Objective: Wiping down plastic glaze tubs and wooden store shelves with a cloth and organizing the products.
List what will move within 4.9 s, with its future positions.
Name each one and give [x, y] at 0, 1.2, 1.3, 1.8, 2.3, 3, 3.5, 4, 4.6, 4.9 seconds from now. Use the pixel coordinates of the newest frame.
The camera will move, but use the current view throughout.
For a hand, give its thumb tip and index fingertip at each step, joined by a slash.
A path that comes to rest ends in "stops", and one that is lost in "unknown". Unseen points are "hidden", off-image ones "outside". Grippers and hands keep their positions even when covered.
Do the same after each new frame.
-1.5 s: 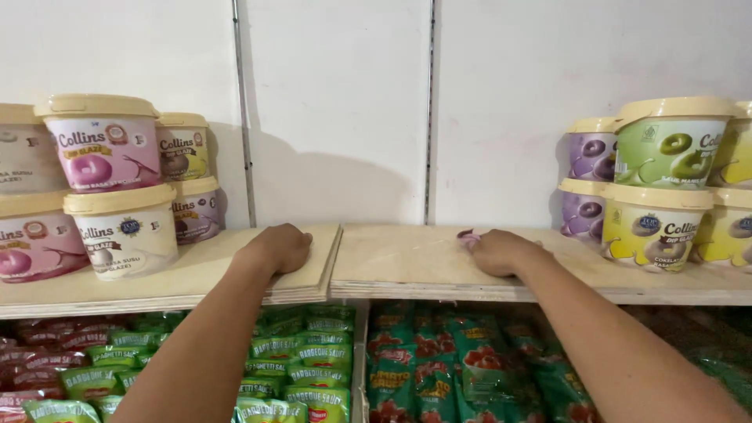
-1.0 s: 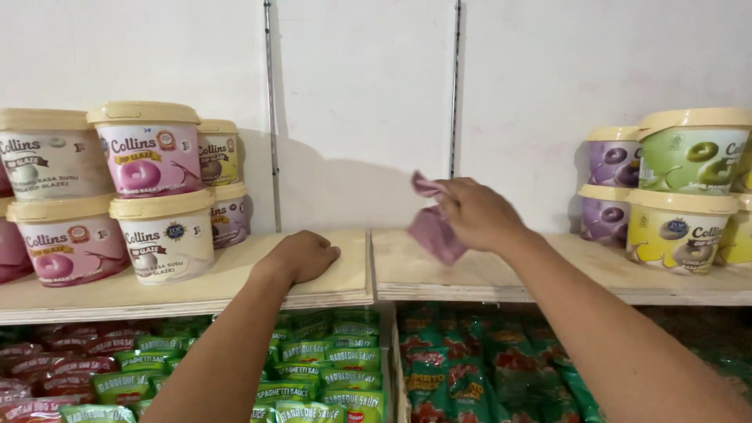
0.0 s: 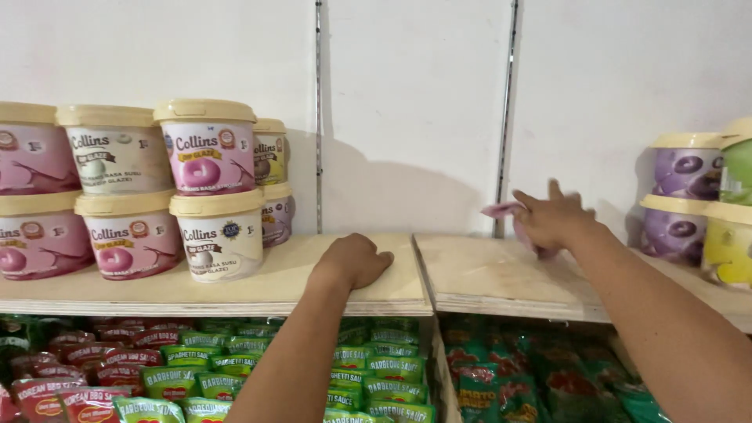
pinkish-purple cloth: [524, 223] [401, 249] [411, 247] [421, 251] [370, 243] [324, 237] [342, 247] [425, 274] [356, 262] [407, 269]
left hand: [390, 256]/[370, 262] [371, 253]/[369, 253] [365, 246]/[366, 240] [364, 240]/[359, 243] [354, 193]/[361, 219] [338, 250]/[338, 252] [342, 222]/[323, 236] [406, 255]/[417, 284] [337, 281]/[358, 251] [395, 255]/[385, 280]
right hand: [513, 210]/[514, 192] [412, 243]/[407, 252] [409, 233]/[431, 255] [445, 270]/[436, 268] [359, 209]/[371, 185] [434, 251]/[444, 256] [428, 250]/[437, 251] [431, 259]/[441, 267] [428, 252]/[439, 259] [427, 256]/[435, 267]

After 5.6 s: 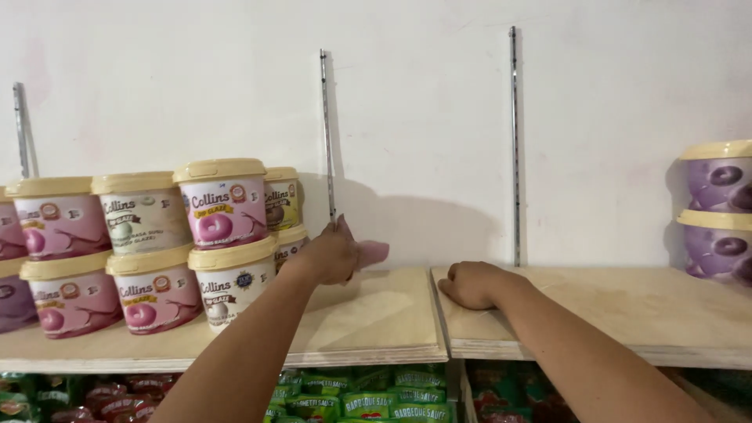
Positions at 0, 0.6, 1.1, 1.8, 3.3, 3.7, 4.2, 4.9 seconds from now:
pinkish-purple cloth: [368, 253] [405, 262] [407, 273] [387, 287] [360, 304] [362, 299] [368, 297] [378, 294]
small yellow Collins glaze tub: [281, 199] [281, 199] [281, 199] [281, 199] [281, 199] [281, 199] [289, 192] [297, 184]
left hand: [344, 267]/[340, 238] [394, 266]/[395, 274] [391, 289]/[392, 290] [383, 244]/[384, 251] [280, 198]/[192, 142] [279, 186]/[263, 176] [298, 182]/[286, 154] [291, 178]/[279, 169]
right hand: [441, 283]/[452, 283] [434, 285]/[447, 288] [434, 286]/[448, 286] [370, 295]/[376, 254] [364, 314]/[371, 301] [366, 308]/[376, 302] [368, 304]/[383, 298] [390, 289]/[382, 297]

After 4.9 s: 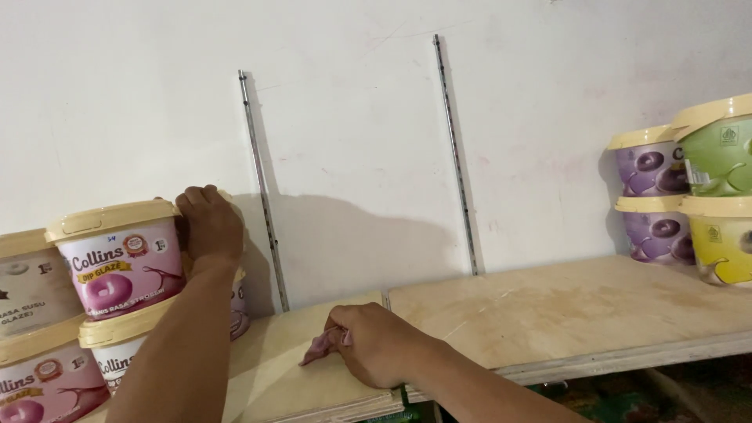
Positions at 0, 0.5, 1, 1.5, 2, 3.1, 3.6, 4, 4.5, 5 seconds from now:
pinkish-purple cloth: [325, 344] [336, 315] [368, 318] [337, 230] [305, 292] [464, 313] [567, 278] [594, 180] [631, 233] [621, 231]
small yellow Collins glaze tub: [228, 223] [275, 236] [308, 324] [288, 338] [249, 336] [421, 264] [620, 243] [657, 249] [705, 278] [648, 268]
left hand: [222, 215]/[207, 207] [266, 195]/[256, 185] [319, 271]/[311, 264] [338, 318]/[272, 289] [309, 315]/[219, 279] [333, 237]/[377, 212] [581, 235]/[425, 216] [634, 284]/[561, 195] [700, 286]/[571, 221] [612, 298]/[551, 275]
right hand: [338, 336]/[331, 346] [337, 339]/[337, 288] [373, 309]/[365, 303] [345, 260]/[345, 209] [306, 268]/[294, 249] [464, 242]/[432, 296] [587, 252]/[562, 257] [621, 212]/[589, 194] [635, 232]/[618, 214] [629, 245]/[621, 220]

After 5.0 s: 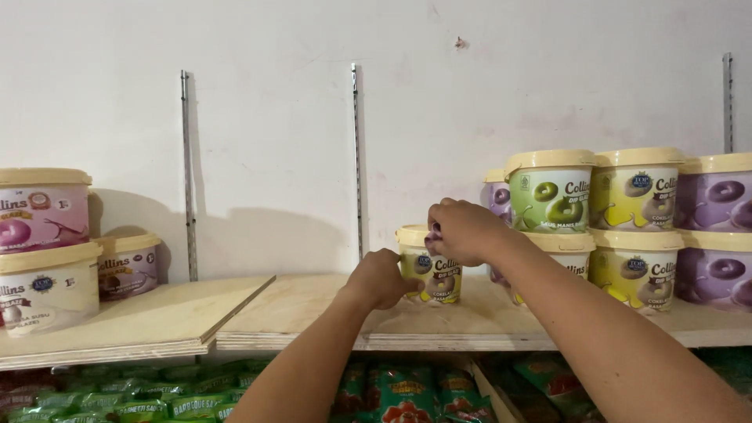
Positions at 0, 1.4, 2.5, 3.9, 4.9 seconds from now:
pinkish-purple cloth: [432, 239] [444, 229] [450, 228] [376, 263] [269, 289]
small yellow Collins glaze tub: [430, 266] [444, 250] [449, 250] [456, 249] [456, 249]
small purple Collins glaze tub: [126, 266] [126, 266] [126, 266] [126, 266] [114, 255]
left hand: [422, 291]/[392, 269] [430, 290]/[405, 293] [429, 288]/[407, 288] [412, 300]/[410, 292] [158, 241]/[149, 227]
right hand: [433, 249]/[437, 230] [451, 237]/[451, 221] [446, 233]/[451, 222] [381, 251]/[382, 248] [262, 301]/[276, 293]

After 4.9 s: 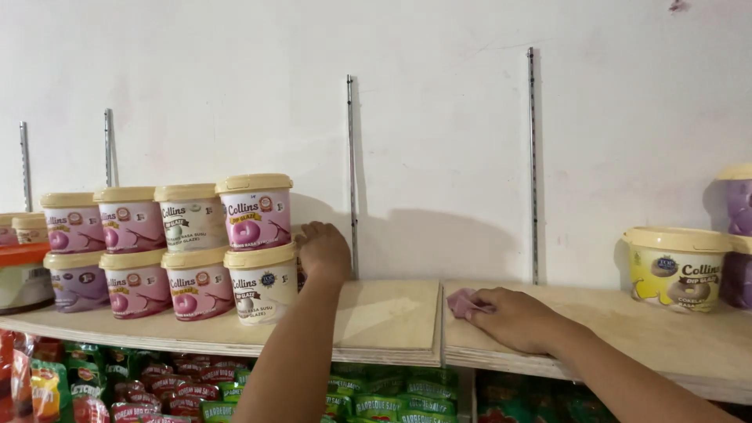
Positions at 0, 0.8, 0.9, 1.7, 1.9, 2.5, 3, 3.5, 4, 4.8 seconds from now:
pinkish-purple cloth: [464, 303] [458, 303] [459, 305] [547, 253] [560, 284] [669, 209] [548, 276] [551, 252] [582, 243] [562, 251]
small purple Collins glaze tub: [302, 258] [300, 258] [319, 259] [525, 283] [546, 288] [575, 268] [581, 264] [570, 266] [560, 267] [548, 267]
left hand: [337, 247]/[327, 233] [336, 245]/[328, 236] [343, 260]/[340, 241] [518, 260]/[519, 237] [555, 269]/[553, 237] [574, 310]/[514, 233] [585, 313]/[521, 243] [565, 299]/[546, 245] [559, 309]/[502, 252] [569, 304]/[489, 252]
right hand: [465, 317]/[465, 307] [462, 318]/[465, 313] [462, 319]/[465, 314] [549, 248]/[541, 257] [596, 238]/[572, 252] [721, 149]/[685, 147] [595, 268]/[572, 254] [553, 276]/[537, 257] [581, 237]/[575, 243] [562, 269]/[580, 238]

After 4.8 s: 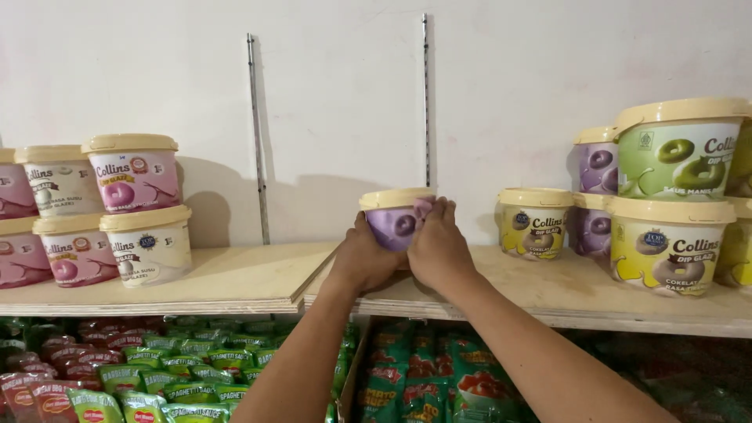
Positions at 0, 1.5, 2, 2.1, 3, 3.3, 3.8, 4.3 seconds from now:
pinkish-purple cloth: [424, 210] [398, 249] [346, 238] [348, 234] [389, 250] [385, 257] [378, 271] [382, 273]
small purple Collins glaze tub: [397, 222] [398, 236] [412, 234] [416, 233] [446, 227] [493, 179] [534, 150] [536, 157]
left hand: [418, 254]/[366, 213] [376, 227]/[361, 210] [385, 256]/[378, 259] [385, 255]/[374, 263] [390, 253]/[387, 255] [397, 253]/[402, 254] [450, 266]/[422, 260] [451, 271]/[423, 268]
right hand: [422, 226]/[442, 199] [425, 202]/[421, 189] [397, 226]/[437, 199] [399, 225]/[452, 177] [432, 218]/[456, 199] [480, 166]/[505, 150] [518, 136]/[554, 115] [521, 144]/[550, 123]

